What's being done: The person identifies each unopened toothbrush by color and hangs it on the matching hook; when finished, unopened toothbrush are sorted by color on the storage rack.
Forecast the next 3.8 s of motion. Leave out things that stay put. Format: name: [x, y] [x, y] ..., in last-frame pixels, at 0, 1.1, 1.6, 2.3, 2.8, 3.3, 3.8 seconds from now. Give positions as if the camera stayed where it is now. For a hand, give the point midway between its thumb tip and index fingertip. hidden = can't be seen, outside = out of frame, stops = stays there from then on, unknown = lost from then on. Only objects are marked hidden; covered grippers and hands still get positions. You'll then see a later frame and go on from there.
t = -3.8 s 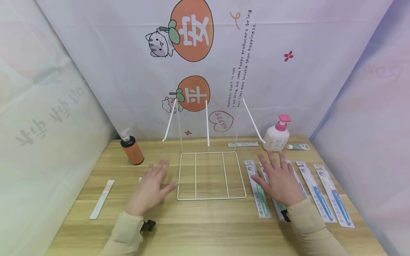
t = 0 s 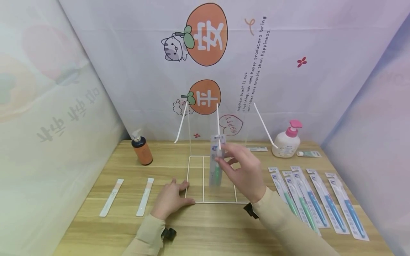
packaged green toothbrush: [217, 161] [216, 129] stops
right hand: [223, 154] [221, 120] [222, 120] [240, 132] [278, 169] [281, 178] [281, 178]

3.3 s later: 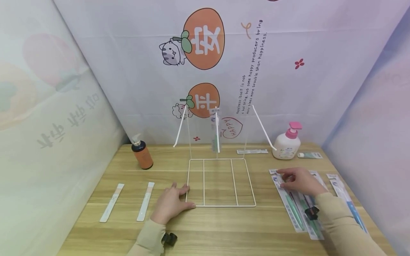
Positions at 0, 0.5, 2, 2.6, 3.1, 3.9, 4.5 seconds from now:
packaged green toothbrush: [288, 201] [287, 201] [242, 181] [220, 178] [218, 158] [215, 141] [216, 138]
right hand: [282, 180] [281, 180] [245, 165] [222, 166] [221, 148] [219, 130] [220, 130]

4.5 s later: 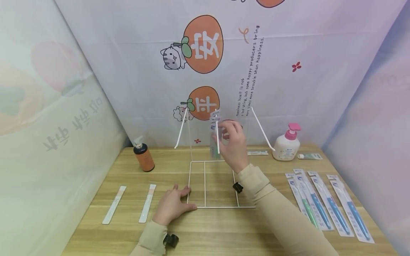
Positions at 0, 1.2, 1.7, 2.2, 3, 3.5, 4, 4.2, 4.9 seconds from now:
packaged green toothbrush: [304, 205] [304, 205] [304, 205] [305, 203] [298, 194] [260, 183] [230, 179] [223, 179] [216, 157]
right hand: [220, 131] [287, 165] [299, 179] [297, 184] [295, 172] [262, 166] [235, 167] [227, 168] [221, 148]

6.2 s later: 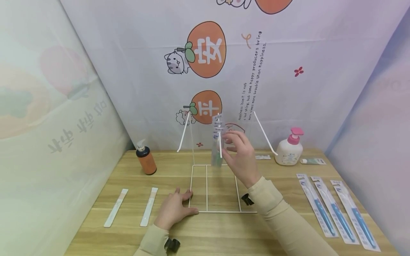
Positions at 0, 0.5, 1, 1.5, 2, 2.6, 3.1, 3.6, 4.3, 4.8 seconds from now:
packaged blue toothbrush: [318, 206] [318, 206] [318, 206] [318, 206] [319, 204] [316, 195] [302, 181] [293, 183] [263, 162] [255, 143]
right hand: [227, 143] [248, 155] [307, 164] [316, 185] [309, 184] [311, 173] [304, 163] [290, 172] [267, 151] [261, 132]

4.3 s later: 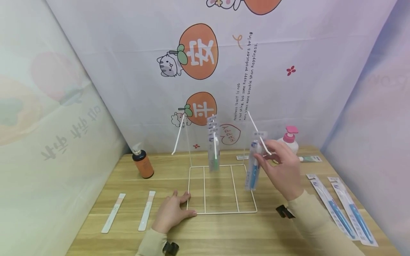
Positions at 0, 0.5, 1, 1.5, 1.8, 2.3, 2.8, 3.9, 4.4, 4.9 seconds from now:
packaged blue toothbrush: [255, 161] [249, 142] [245, 137] stops
packaged blue toothbrush: [332, 207] [332, 207] [332, 207] [332, 207] [332, 207] [332, 207] [332, 207] [331, 209] [329, 206] [313, 187]
right hand: [262, 150] [255, 132] [253, 126] [253, 126] [255, 127] [285, 144] [322, 173] [320, 185] [320, 180] [314, 165]

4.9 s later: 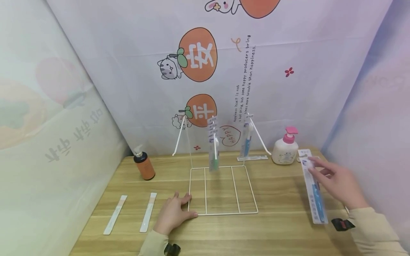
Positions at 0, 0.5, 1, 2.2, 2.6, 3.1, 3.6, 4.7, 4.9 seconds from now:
packaged blue toothbrush: [313, 186] [297, 181] [284, 185] [253, 152] [250, 145] stops
right hand: [314, 165] [303, 164] [291, 170] [260, 143] [258, 137] [258, 134] [270, 137] [350, 184] [347, 186]

